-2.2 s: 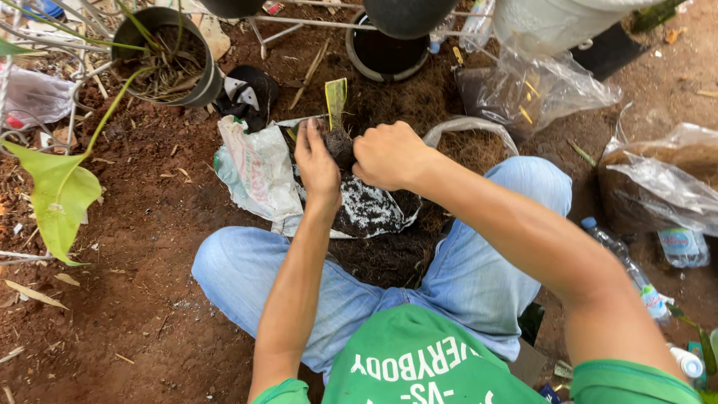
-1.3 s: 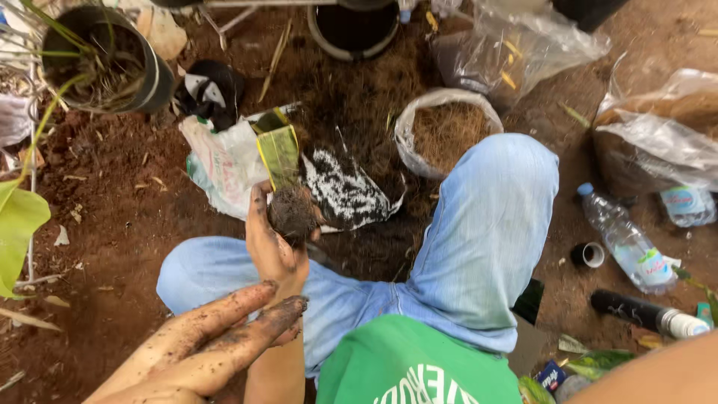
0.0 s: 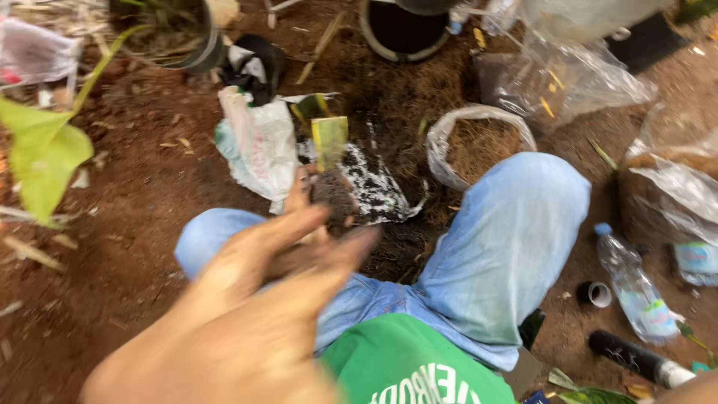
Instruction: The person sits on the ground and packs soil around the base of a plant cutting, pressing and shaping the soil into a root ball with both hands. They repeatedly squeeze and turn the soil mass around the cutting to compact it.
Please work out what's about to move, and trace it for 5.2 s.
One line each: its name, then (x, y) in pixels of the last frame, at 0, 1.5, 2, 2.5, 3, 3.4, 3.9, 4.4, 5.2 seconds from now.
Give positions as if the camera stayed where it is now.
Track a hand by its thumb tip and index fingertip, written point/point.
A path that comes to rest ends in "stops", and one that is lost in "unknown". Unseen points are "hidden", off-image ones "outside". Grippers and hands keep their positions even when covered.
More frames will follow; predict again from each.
snake plant cutting with soil ball: (332, 175) (360, 96) (372, 104) (369, 97) (374, 101) (373, 98) (363, 110) (355, 105) (352, 109)
left hand: (269, 197)/(293, 185) (312, 100)/(320, 87) (308, 110)/(309, 98) (341, 103)/(334, 88) (354, 100)/(339, 85) (341, 100)/(340, 90) (331, 105)/(334, 96) (332, 98)/(357, 97) (310, 101)/(318, 93)
right hand: (364, 244)/(365, 218) (353, 104)/(347, 90) (358, 102)/(347, 101) (361, 100)/(348, 105) (360, 103)/(353, 103) (357, 102)/(351, 96) (350, 112)/(344, 102) (347, 120)/(351, 102) (344, 118)/(340, 109)

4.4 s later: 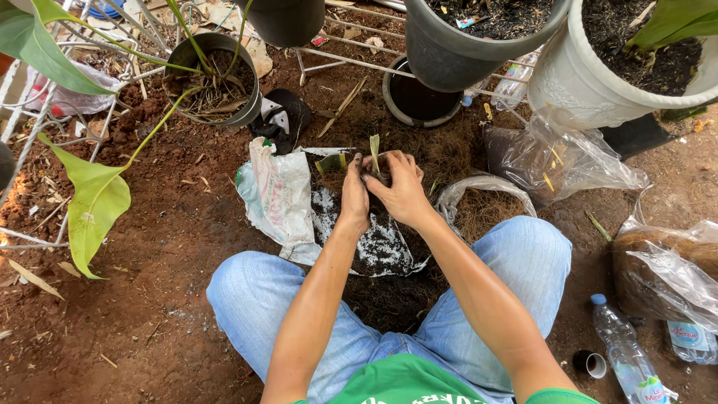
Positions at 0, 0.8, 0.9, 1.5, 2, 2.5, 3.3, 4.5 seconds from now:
snake plant cutting with soil ball: (375, 166) (372, 171) (374, 170) (389, 172) (389, 169) (390, 169) (387, 166) (365, 164)
left hand: (353, 157)/(376, 157) (336, 162)/(342, 154) (334, 162)/(339, 156) (352, 159)/(370, 151) (366, 170)/(362, 155) (372, 168)/(365, 155) (346, 159)/(362, 154) (342, 158)/(366, 167)
right hand: (367, 181)/(372, 164) (365, 179)/(360, 168) (363, 177)/(361, 171) (389, 160)/(380, 160) (384, 157)/(371, 163) (383, 163)/(375, 165) (377, 166)/(372, 162) (370, 158)/(364, 149)

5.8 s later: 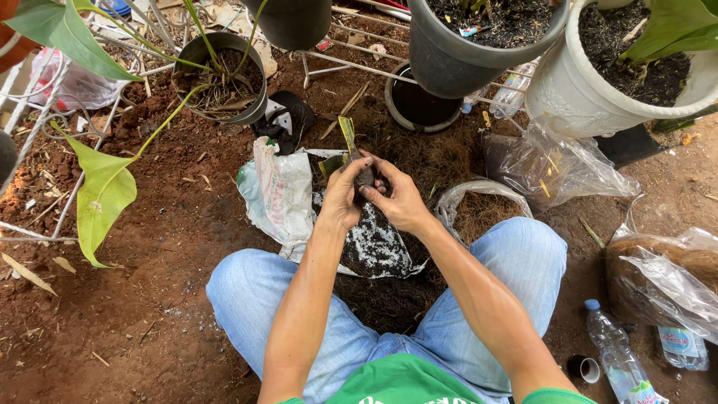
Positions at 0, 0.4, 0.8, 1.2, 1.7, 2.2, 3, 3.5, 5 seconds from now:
snake plant cutting with soil ball: (357, 163) (353, 164) (356, 164) (355, 164) (354, 166) (350, 169) (354, 168) (353, 166) (298, 187)
left hand: (366, 161)/(369, 161) (359, 160)/(363, 161) (363, 164)/(365, 163) (359, 159)/(365, 161) (356, 158)/(364, 160) (351, 157)/(358, 160) (361, 165)/(367, 167) (368, 166)/(369, 165) (303, 192)/(300, 190)
right hand: (359, 192)/(363, 153) (363, 192)/(360, 154) (361, 193)/(361, 158) (355, 197)/(360, 151) (358, 198)/(365, 157) (363, 202)/(364, 161) (366, 200)/(368, 171) (364, 191)/(369, 169) (363, 237)/(359, 213)

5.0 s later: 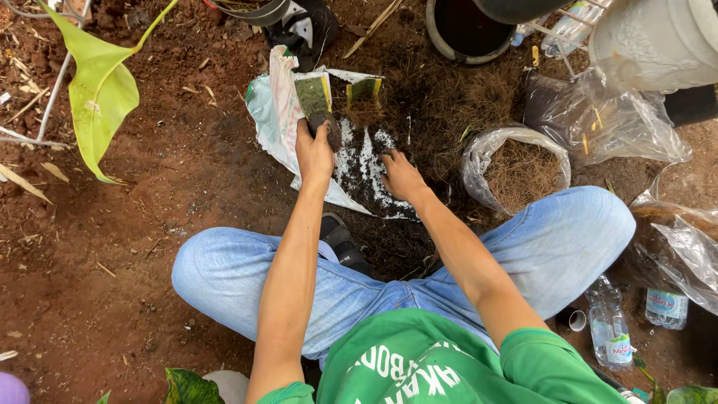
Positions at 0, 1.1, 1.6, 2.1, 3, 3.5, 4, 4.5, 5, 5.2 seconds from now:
snake plant cutting with soil ball: (319, 113) (320, 125) (334, 124) (345, 121) (395, 101) (393, 105) (394, 115) stops
left hand: (324, 119)/(319, 116) (323, 128)/(316, 125) (336, 123)/(329, 119) (343, 114)/(349, 111) (384, 91)/(403, 90) (379, 99)/(395, 101) (376, 104)/(397, 112) (378, 113)/(392, 111) (385, 115)/(394, 111) (385, 116)/(393, 112)
right hand: (380, 177)/(378, 149) (374, 206)/(357, 196) (383, 200)/(381, 164) (406, 215)/(388, 196) (471, 94)/(458, 127) (459, 123)/(451, 101) (454, 120)/(446, 112) (455, 112)/(443, 126) (445, 124)/(437, 120) (446, 126)/(434, 120)

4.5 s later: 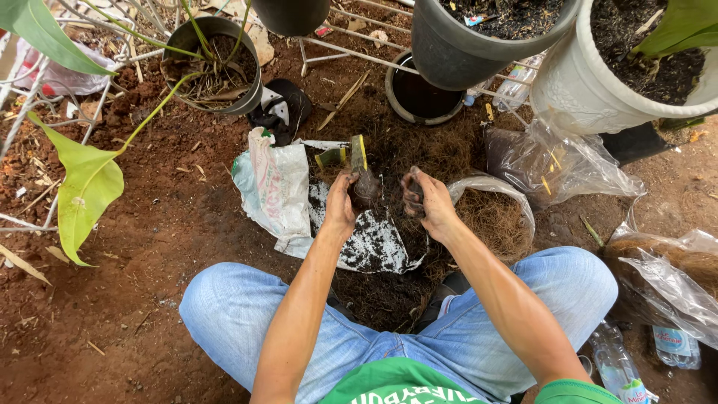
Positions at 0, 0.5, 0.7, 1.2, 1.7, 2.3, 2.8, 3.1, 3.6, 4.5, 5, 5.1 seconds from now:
snake plant cutting with soil ball: (362, 175) (365, 176) (366, 175) (365, 175) (371, 176) (383, 179) stops
left hand: (349, 175)/(362, 172) (355, 177)/(364, 172) (355, 178)/(363, 172) (355, 175)/(362, 169) (370, 178)/(367, 166) (380, 186)/(371, 174) (374, 182)/(383, 174) (380, 182)/(377, 171) (380, 182)/(378, 177) (383, 182)/(383, 173) stops
right hand: (415, 169)/(407, 182) (408, 180)/(401, 177) (410, 181)/(399, 177) (398, 180)/(393, 177) (406, 170)/(397, 182) (393, 185)/(391, 177) (387, 191)/(389, 176) stops

